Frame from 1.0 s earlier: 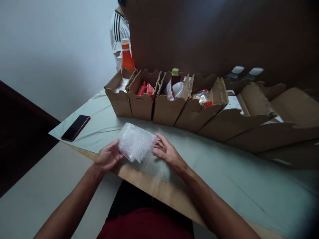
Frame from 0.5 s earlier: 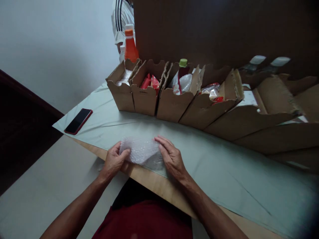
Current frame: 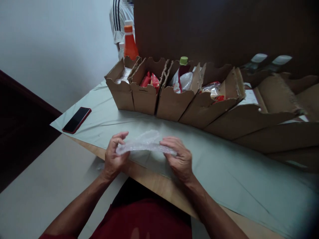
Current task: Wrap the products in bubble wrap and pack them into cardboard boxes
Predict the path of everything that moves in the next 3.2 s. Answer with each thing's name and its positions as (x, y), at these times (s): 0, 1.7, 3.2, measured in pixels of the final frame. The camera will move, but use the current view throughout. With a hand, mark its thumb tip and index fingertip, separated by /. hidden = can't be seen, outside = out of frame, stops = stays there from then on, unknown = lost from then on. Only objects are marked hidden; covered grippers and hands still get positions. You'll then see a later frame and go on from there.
clear bubble wrap sheet: (145, 144) (104, 109) (104, 109)
right hand: (162, 148)/(158, 144) (150, 151)/(145, 145) (182, 210)/(178, 200)

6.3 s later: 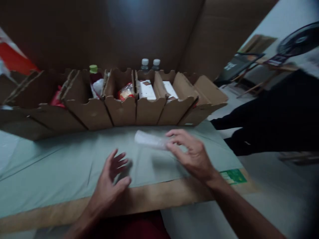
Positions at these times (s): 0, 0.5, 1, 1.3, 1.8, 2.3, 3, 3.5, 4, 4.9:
clear bubble wrap sheet: (153, 141) (132, 161) (131, 160) (124, 163) (129, 161) stops
clear bubble wrap sheet: hidden hidden hidden hidden hidden hidden (105, 175) (110, 171) (113, 169) (100, 165)
left hand: (124, 171)/(115, 150) (106, 155)/(98, 140) (111, 174)/(118, 176) (93, 179)/(104, 170) (109, 169)/(114, 160) (108, 169)/(113, 159) (121, 174)/(124, 165) (110, 164)/(114, 160) (120, 158)/(119, 146) (116, 169)/(104, 146)
right hand: (170, 142)/(170, 147) (146, 157)/(147, 154) (144, 153)/(146, 156) (154, 153)/(155, 151) (178, 85)/(180, 91) unknown

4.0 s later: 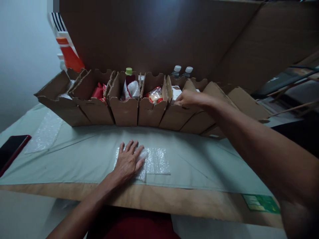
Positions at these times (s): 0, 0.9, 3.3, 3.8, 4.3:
clear bubble wrap sheet: hidden (65, 88) (65, 88) (65, 88) (73, 92)
clear bubble wrap sheet: (135, 165) (129, 159) hidden hidden hidden
clear bubble wrap sheet: hidden hidden (134, 148) (122, 143) (121, 140)
left hand: (142, 157)/(142, 145) (142, 166)/(136, 143) (138, 163)/(139, 148) (138, 164)/(131, 145) (140, 163)/(134, 142)
right hand: (180, 101)/(181, 107) (154, 96)/(153, 98) (93, 93)/(94, 97) (129, 147)/(131, 152) (45, 84)/(53, 85)

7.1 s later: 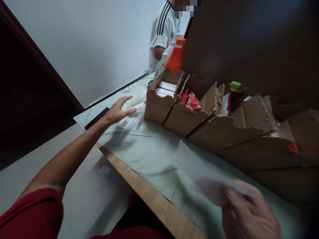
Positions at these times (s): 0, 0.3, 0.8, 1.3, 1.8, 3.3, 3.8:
clear bubble wrap sheet: (212, 185) (149, 147) (111, 99) (110, 117) stops
left hand: (137, 112)/(134, 97) (132, 142)/(134, 134) (112, 100)/(110, 97) (136, 134)/(137, 129) (140, 123)/(141, 121) (218, 224)/(222, 218) outside
right hand: (220, 177)/(219, 176) (168, 138)/(165, 137) (159, 146)/(159, 141) (159, 147)/(157, 142) (158, 148)/(154, 145) unknown

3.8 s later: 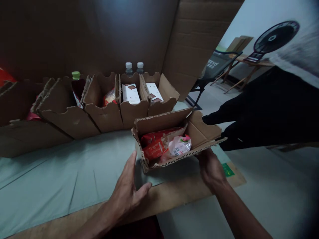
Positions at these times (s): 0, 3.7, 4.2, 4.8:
open cardboard box with red and pink snack packets: (174, 141) (153, 124) stops
left hand: (145, 181)/(137, 153) outside outside outside

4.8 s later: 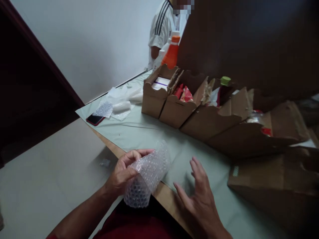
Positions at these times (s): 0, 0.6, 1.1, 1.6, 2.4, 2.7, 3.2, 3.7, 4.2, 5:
clear bubble wrap sheet: (147, 174) (184, 193) (185, 185) (190, 187) (198, 200) (210, 208) (203, 187) (198, 187) (196, 190) (201, 205)
left hand: (141, 167)/(139, 165) (172, 158)/(171, 147) (175, 184)/(183, 181) (175, 213)/(188, 191) (169, 174)/(170, 164) (179, 172)/(180, 170) (180, 161)/(185, 153) (177, 171)/(179, 170) (170, 165)/(169, 164) (174, 217)/(193, 215)
right hand: (180, 180)/(190, 161) (221, 190)/(216, 184) (204, 201)/(197, 190) (230, 223)/(214, 212) (232, 218)/(235, 207) (240, 228)/(240, 217) (235, 210)/(233, 197) outside/(247, 233) (225, 213)/(221, 209) (222, 232)/(201, 218)

